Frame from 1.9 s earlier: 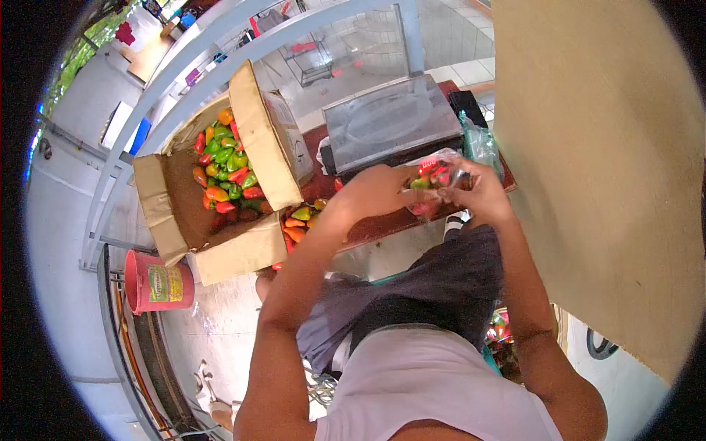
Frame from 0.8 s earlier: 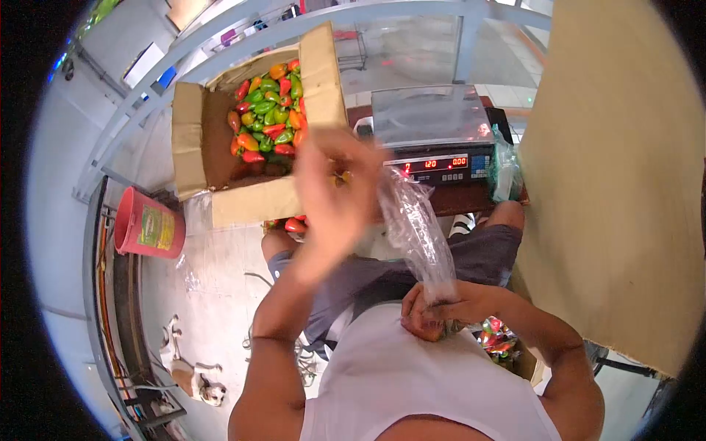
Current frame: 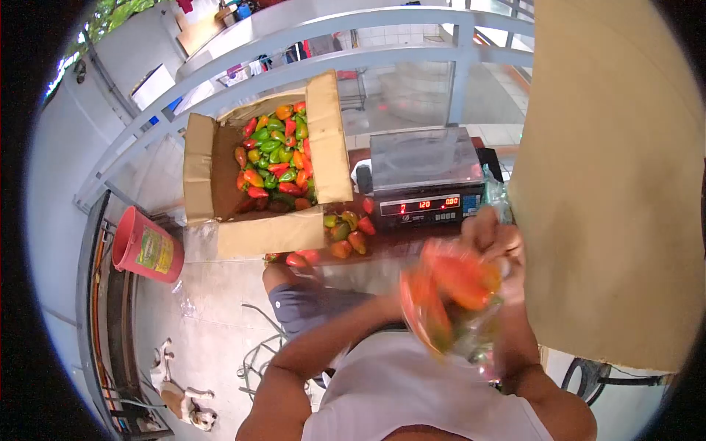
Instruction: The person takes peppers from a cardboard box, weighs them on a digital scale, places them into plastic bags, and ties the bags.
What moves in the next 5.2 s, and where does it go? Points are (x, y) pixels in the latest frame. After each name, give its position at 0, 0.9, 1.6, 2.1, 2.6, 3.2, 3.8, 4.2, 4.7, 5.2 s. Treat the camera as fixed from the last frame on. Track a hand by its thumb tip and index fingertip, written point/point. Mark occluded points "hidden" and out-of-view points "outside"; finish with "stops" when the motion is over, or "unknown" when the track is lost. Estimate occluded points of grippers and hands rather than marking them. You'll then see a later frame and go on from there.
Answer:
clear plastic bag of peppers: (452, 295) (390, 223) (398, 268) (408, 251) (412, 256) (459, 270) (500, 391) hidden hidden hidden
left hand: (453, 266)/(453, 257) (397, 261)/(403, 258) (392, 273)/(392, 266) (411, 254)/(408, 237) (413, 259)/(409, 241) (453, 279)/(449, 256) (252, 172)/(247, 165) (279, 179)/(257, 161) (275, 186)/(260, 165) (262, 188)/(263, 177)
right hand: (487, 280)/(491, 263) (412, 238)/(419, 235) (400, 277)/(390, 239) (418, 241)/(415, 237) (426, 260)/(424, 257) (478, 282)/(488, 259) (517, 358)/(516, 356) (510, 315)/(517, 304) (492, 225)/(492, 221) (492, 225)/(492, 223)

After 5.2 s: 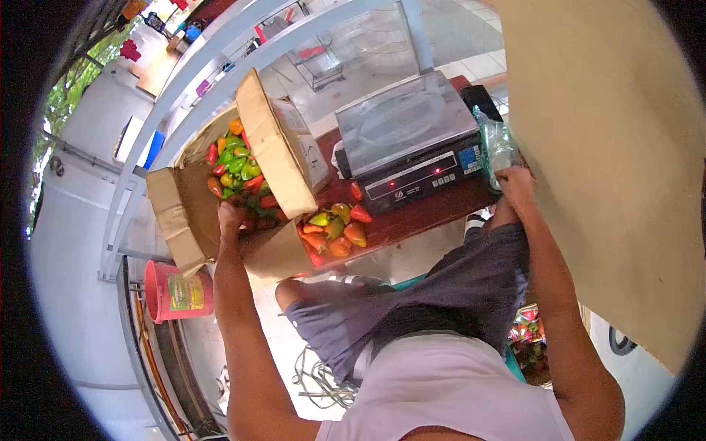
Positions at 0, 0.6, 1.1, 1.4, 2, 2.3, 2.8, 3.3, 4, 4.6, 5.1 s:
clear plastic bag: hidden hidden hidden hidden hidden hidden (440, 250) (426, 246) (413, 237) (411, 245) (434, 259)
handful of red, orange and green peppers: hidden (241, 210) (368, 140) (404, 124) (398, 129) (392, 129) stops
left hand: (244, 211)/(242, 199) (249, 206)/(242, 192) (369, 150)/(367, 116) (396, 136)/(410, 119) (379, 120)/(384, 106) (375, 120)/(377, 105) (407, 246)/(410, 245) (348, 253)/(355, 259) (384, 232)/(395, 220) (393, 270)/(398, 254) (407, 274)/(402, 280)
right hand: (499, 179)/(499, 175) (502, 182)/(503, 178) (501, 183)/(505, 176) (501, 183)/(505, 178) (501, 180)/(501, 174) (497, 177)/(498, 174) (470, 249)/(475, 239) (506, 192)/(498, 195) (448, 229)/(443, 220) (422, 214)/(416, 201) (426, 222)/(419, 209)

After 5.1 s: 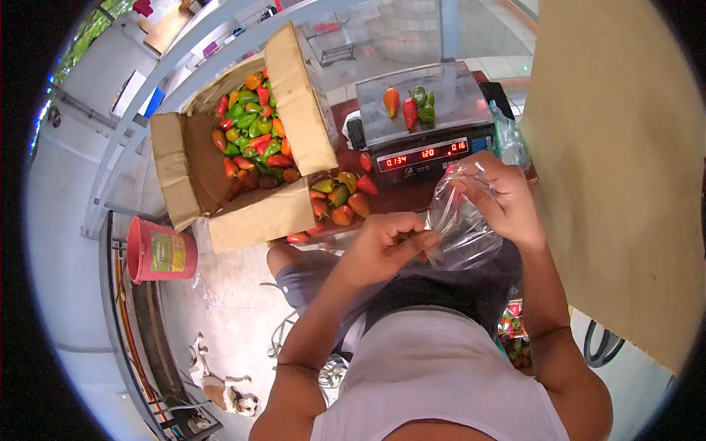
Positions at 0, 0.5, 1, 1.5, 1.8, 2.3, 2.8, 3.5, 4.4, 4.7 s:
clear plastic bag: (461, 224) (450, 221) (438, 204) (409, 212) (415, 206) (419, 217) (433, 219) (423, 205) (457, 189) (443, 171)
handful of red, orange and green peppers: (411, 108) (411, 108) (411, 108) (411, 108) (411, 108) (411, 108) (411, 108) (411, 108) (412, 107) (449, 107)
left hand: (431, 237)/(424, 243) (416, 238)/(418, 245) (421, 241)/(414, 240) (405, 224)/(399, 228) (400, 220)/(395, 220) (404, 223)/(402, 213) (416, 232)/(413, 223) (403, 236)/(402, 231) (419, 109)/(405, 89) (460, 133)/(450, 92)
right hand: (460, 185)/(455, 172) (451, 191)/(446, 176) (455, 165)/(460, 151) (444, 212)/(443, 207) (439, 220)/(443, 204) (448, 216)/(446, 207) (457, 207)/(461, 206) (444, 220)/(434, 209) (479, 203)/(478, 184) (463, 179)/(461, 156)

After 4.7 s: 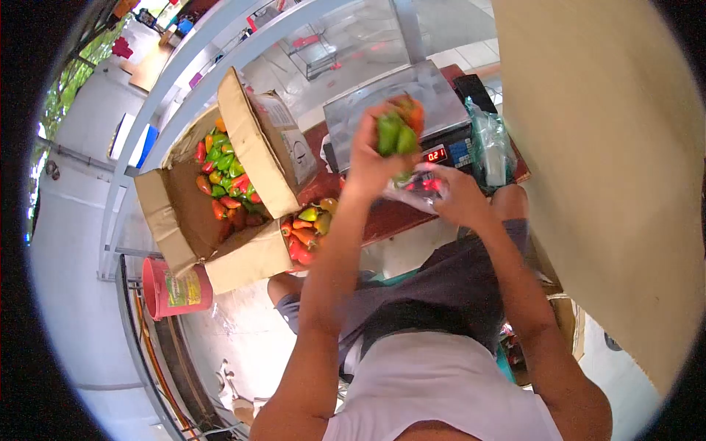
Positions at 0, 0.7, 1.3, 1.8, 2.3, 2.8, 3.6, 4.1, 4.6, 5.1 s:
clear plastic bag: (415, 191) (407, 205) (388, 203) (373, 124) (382, 128) (354, 111) (361, 116) (368, 113) (370, 111) (377, 112)
handful of red, orange and green peppers: (398, 129) (407, 203) (391, 210) (386, 136) (399, 145) (380, 124) (387, 124) stops
light green pepper: hidden hidden hidden hidden hidden hidden hidden (200, 150) (355, 97) (370, 114)
left hand: (416, 155)/(397, 111) (414, 214)/(414, 192) (396, 186)/(388, 179) (344, 115)/(345, 113) (341, 109)/(347, 98) (203, 156)/(203, 145) (246, 185)/(239, 179) (194, 162)/(187, 148) (349, 80)/(347, 74) (355, 109)/(362, 79)
right hand: (437, 196)/(432, 172) (426, 211)/(422, 184) (410, 178)/(395, 152) (390, 104)/(386, 74) (390, 94)/(381, 72) (374, 63)/(359, 46) (372, 63)/(368, 52) (376, 88)/(369, 71) (378, 84)/(370, 61) (377, 90)/(375, 68)

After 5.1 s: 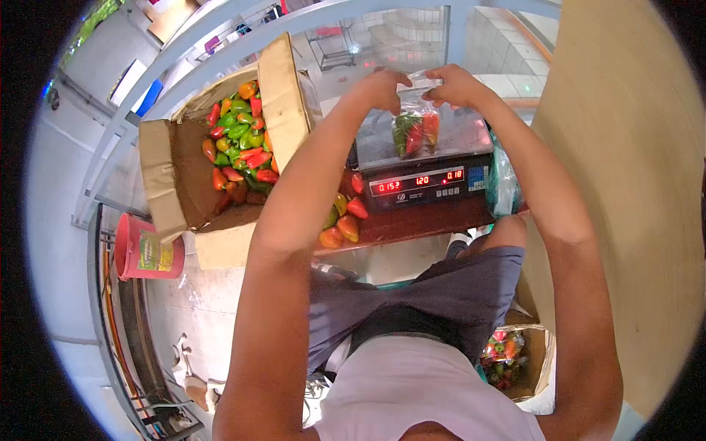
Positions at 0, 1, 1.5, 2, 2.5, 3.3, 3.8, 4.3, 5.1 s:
clear plastic bag: (416, 121) (415, 117) (449, 130) (409, 288) (390, 344) (478, 320) (418, 316) (453, 307) (443, 323)
handful of red, orange and green peppers: (416, 135) (416, 133) (444, 155) (396, 289) (413, 383) (478, 305) (421, 313) (453, 297) (445, 320)
light green pepper: (408, 121) (405, 121) (459, 133) hidden hidden hidden hidden hidden hidden
left hand: (396, 112)/(408, 85) (387, 94)/(386, 89) (423, 107)/(417, 97) (452, 293)/(452, 259) (324, 254)/(331, 253) (444, 348)/(454, 333) (356, 280)/(360, 281) (405, 305)/(409, 293) (382, 286)/(390, 276)
right hand: (425, 101)/(424, 78) (446, 90)/(445, 82) (513, 81)/(519, 76) (484, 283)/(488, 255) (383, 386)/(396, 392) (517, 290)/(520, 279) (419, 287)/(427, 290) (481, 288)/(471, 291) (420, 307)/(384, 253)

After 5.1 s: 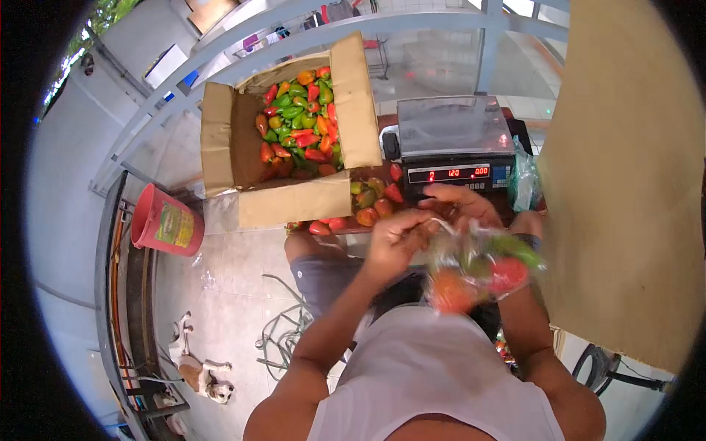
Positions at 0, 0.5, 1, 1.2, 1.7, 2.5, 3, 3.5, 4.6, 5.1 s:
clear plastic bag: (477, 268) (436, 231) (451, 225) (460, 238) (455, 236) (511, 383) hidden hidden hidden hidden
handful of red, orange and green peppers: (474, 276) hidden hidden hidden (450, 253) (509, 386) hidden hidden hidden hidden
clear plastic bag: hidden hidden hidden hidden hidden hidden (524, 196) (495, 177) (446, 211) (452, 225)
left hand: (429, 228)/(436, 220) (433, 219)/(433, 218) (453, 227)/(457, 214) (455, 239)/(454, 220) (445, 227)/(428, 202) (522, 198)/(523, 196) (520, 198)/(518, 198) (462, 147)/(464, 147) (421, 233)/(423, 223) (423, 235)/(428, 232)
right hand: (467, 226)/(437, 191) (445, 220)/(443, 211) (461, 216)/(459, 213) (466, 239)/(464, 234) (460, 253)/(461, 243) (512, 372)/(518, 368) (541, 243)/(545, 228) (529, 176)/(527, 165) (464, 173)/(463, 176) (447, 192)/(451, 189)

